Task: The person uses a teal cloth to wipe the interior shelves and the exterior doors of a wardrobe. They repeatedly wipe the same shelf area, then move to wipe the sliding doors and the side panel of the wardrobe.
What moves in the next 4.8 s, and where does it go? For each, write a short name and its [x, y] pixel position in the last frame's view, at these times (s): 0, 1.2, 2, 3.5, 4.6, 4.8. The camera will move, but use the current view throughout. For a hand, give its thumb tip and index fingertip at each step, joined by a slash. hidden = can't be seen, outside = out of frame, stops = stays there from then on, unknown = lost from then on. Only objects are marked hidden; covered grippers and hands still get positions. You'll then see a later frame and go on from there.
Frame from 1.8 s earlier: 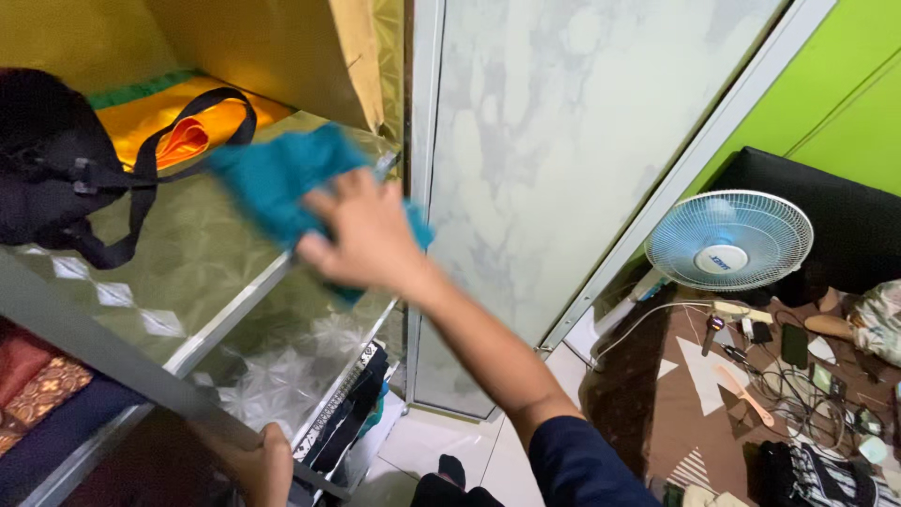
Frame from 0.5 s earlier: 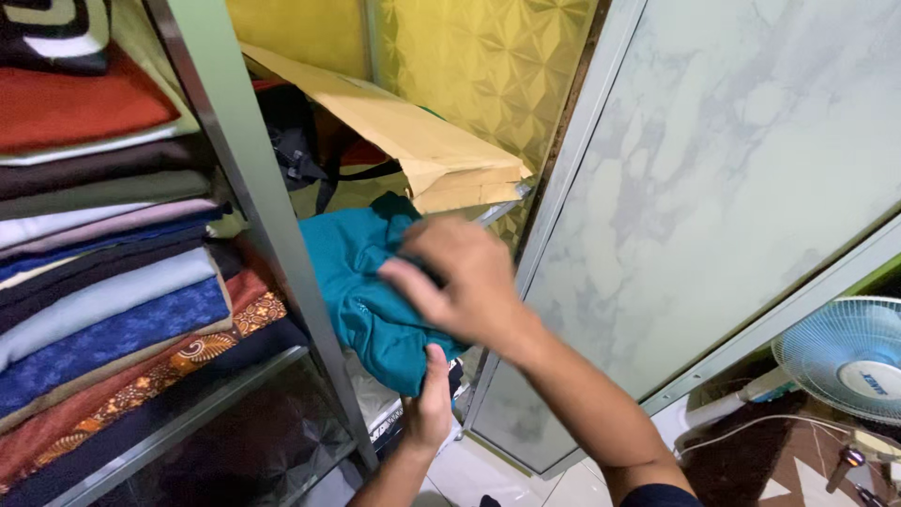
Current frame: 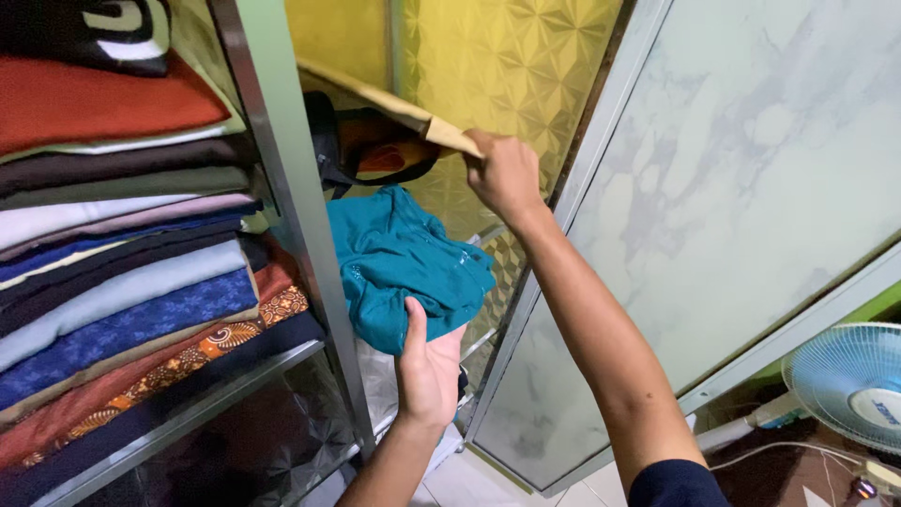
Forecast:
teal cloth: [401, 268] [404, 259] [394, 251] [449, 214] [445, 271] [471, 246]
large brown paper envelope: [394, 108] [474, 86] [476, 104] stops
left hand: [409, 304]/[430, 269] [415, 295]/[438, 258] [469, 331]/[459, 299] [401, 289]/[368, 260] stops
right hand: [471, 157]/[464, 139] [507, 130]/[510, 134] [392, 311]/[361, 262] [470, 277]/[451, 230] [487, 266]/[473, 242] [509, 253]/[493, 236]

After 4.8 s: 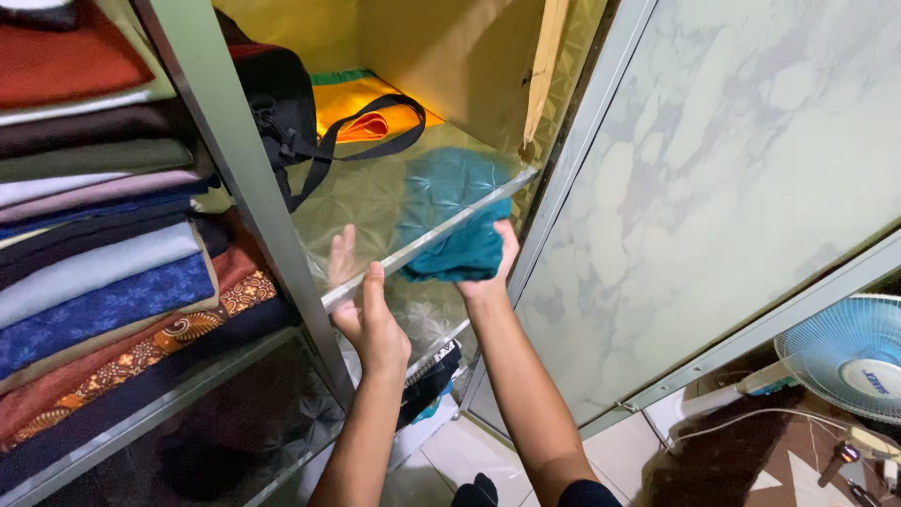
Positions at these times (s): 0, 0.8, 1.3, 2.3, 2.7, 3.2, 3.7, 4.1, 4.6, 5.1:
teal cloth: [455, 218] [363, 243] [330, 201] [425, 184] [440, 222] [443, 331] [436, 322] [435, 315] [434, 263] [437, 263]
left hand: [377, 267]/[341, 237] [370, 278]/[371, 269] [365, 271]/[359, 259] [370, 265]/[335, 240] [391, 263]/[390, 262] [426, 322]/[442, 319] [423, 317]/[384, 300] [472, 337]/[442, 307] [457, 278]/[447, 259] [432, 235]/[419, 225]
right hand: [495, 225]/[478, 207] [370, 277]/[357, 241] [270, 216]/[246, 183] [428, 209]/[414, 174] [453, 283]/[458, 241] [447, 375]/[445, 332] [531, 406]/[526, 388] [587, 478]/[578, 472] [584, 447]/[577, 439] [546, 431]/[542, 425]

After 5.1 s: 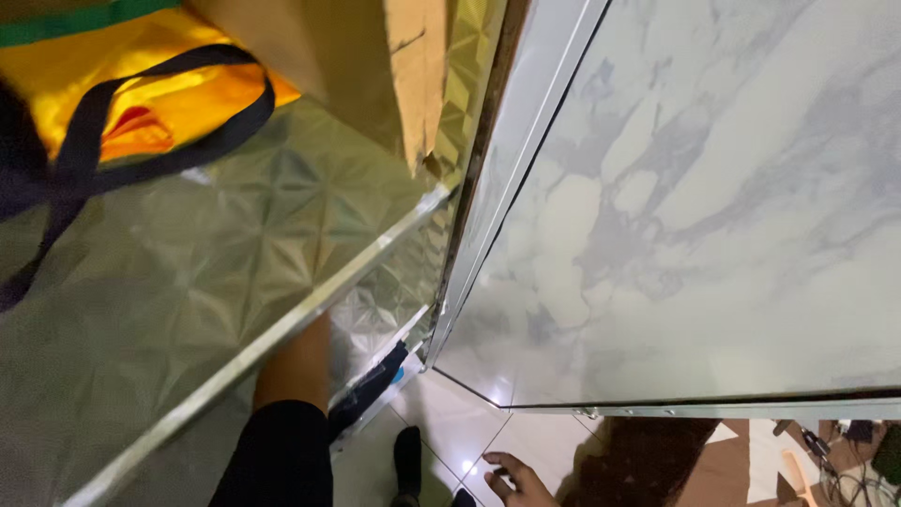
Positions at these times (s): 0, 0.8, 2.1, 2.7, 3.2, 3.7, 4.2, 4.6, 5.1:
teal cloth: [348, 283] [355, 282] outside outside outside outside outside outside outside
small black fabric piece: outside outside outside outside outside [273, 355] stops
left hand: [350, 230]/[334, 213] [394, 305]/[371, 281] outside outside outside [340, 495]/[343, 462] outside outside outside
right hand: [486, 473]/[485, 458] [473, 447]/[468, 429] outside outside/[384, 506] outside outside outside outside outside

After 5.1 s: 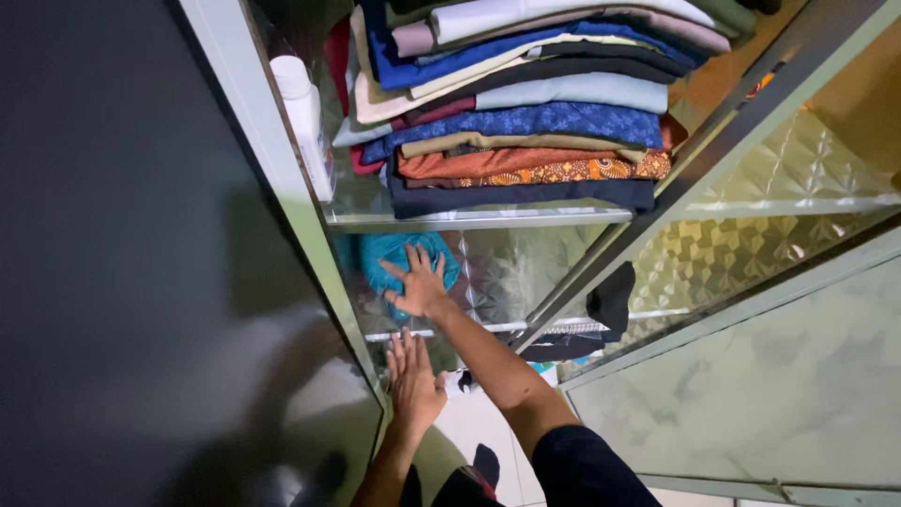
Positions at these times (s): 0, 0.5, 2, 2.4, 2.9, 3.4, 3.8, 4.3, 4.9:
teal cloth: [405, 262] [448, 251] [397, 286] [386, 265] [398, 273] [446, 278] [493, 275] [447, 273] [392, 270]
left hand: [443, 376]/[416, 336] [441, 385]/[412, 335] [449, 397]/[415, 359] [443, 406]/[408, 367] [413, 377]/[386, 340] [436, 376]/[410, 331] [436, 382]/[409, 335] [428, 379]/[411, 331] [435, 386]/[408, 332]
right hand: [389, 295]/[385, 260] [412, 238]/[430, 227] [392, 339]/[387, 304] [373, 283]/[374, 255] [390, 324]/[388, 289] [433, 333]/[436, 297] [479, 317]/[494, 285] [460, 231]/[470, 220] [383, 314]/[377, 281]

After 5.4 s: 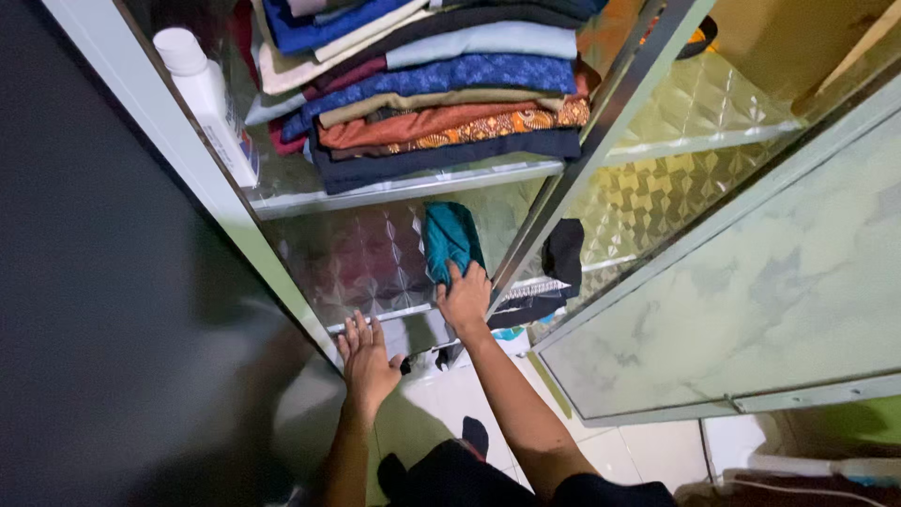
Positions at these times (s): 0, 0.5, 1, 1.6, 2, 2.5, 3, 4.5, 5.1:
teal cloth: [453, 244] [367, 271] [436, 217] [335, 240] [404, 239] [412, 247] hidden [436, 258] [443, 254]
left hand: [399, 355]/[371, 318] [393, 352]/[355, 321] [402, 362]/[368, 317] [406, 367]/[368, 317] [399, 368]/[378, 330] [398, 365]/[383, 343] [398, 365]/[381, 327] outside [523, 406]/[524, 393]
right hand: [440, 286]/[450, 259] [389, 324]/[372, 297] [423, 236]/[429, 211] [328, 272]/[322, 243] [405, 287]/[402, 261] [413, 296]/[411, 259] [399, 199]/[407, 185] [437, 299]/[429, 278] [426, 299]/[428, 278]

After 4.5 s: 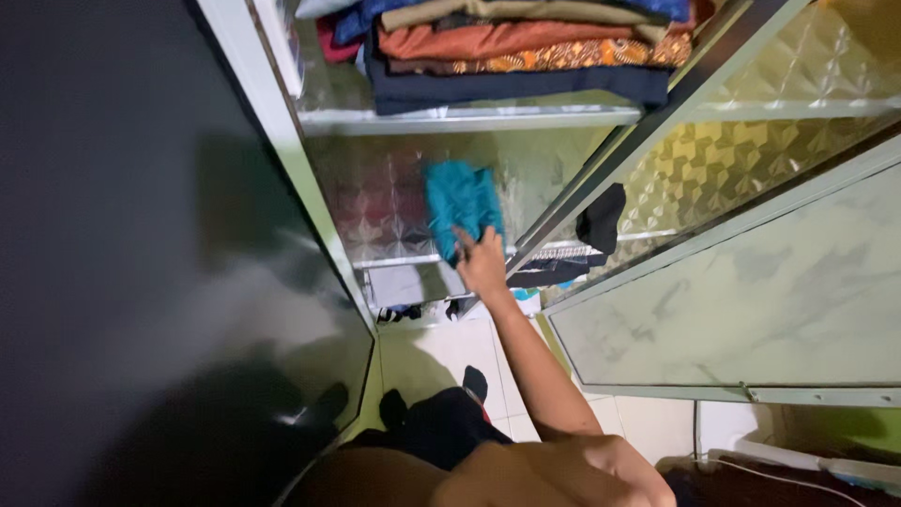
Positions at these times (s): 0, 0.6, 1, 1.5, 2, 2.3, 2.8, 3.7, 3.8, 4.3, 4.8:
teal cloth: [463, 207] [471, 204] [412, 192] [340, 192] [331, 184] [351, 184] [359, 191] hidden hidden hidden [457, 198]
left hand: outside [547, 353]/[551, 339] [416, 292]/[391, 258] [414, 287]/[402, 252] [426, 289]/[401, 263] [425, 291]/[401, 269] [422, 293]/[403, 286] [422, 297]/[395, 268] [424, 297]/[398, 270] [424, 303]/[405, 287] [428, 298]/[406, 271]
right hand: [458, 249]/[453, 227] [447, 246]/[451, 226] [409, 231]/[409, 200] [343, 203]/[341, 175] [348, 185]/[345, 164] [356, 175]/[348, 157] [385, 229]/[363, 208] [436, 162]/[449, 154] [421, 156]/[433, 147] [436, 153]/[447, 137] [442, 252]/[443, 216]

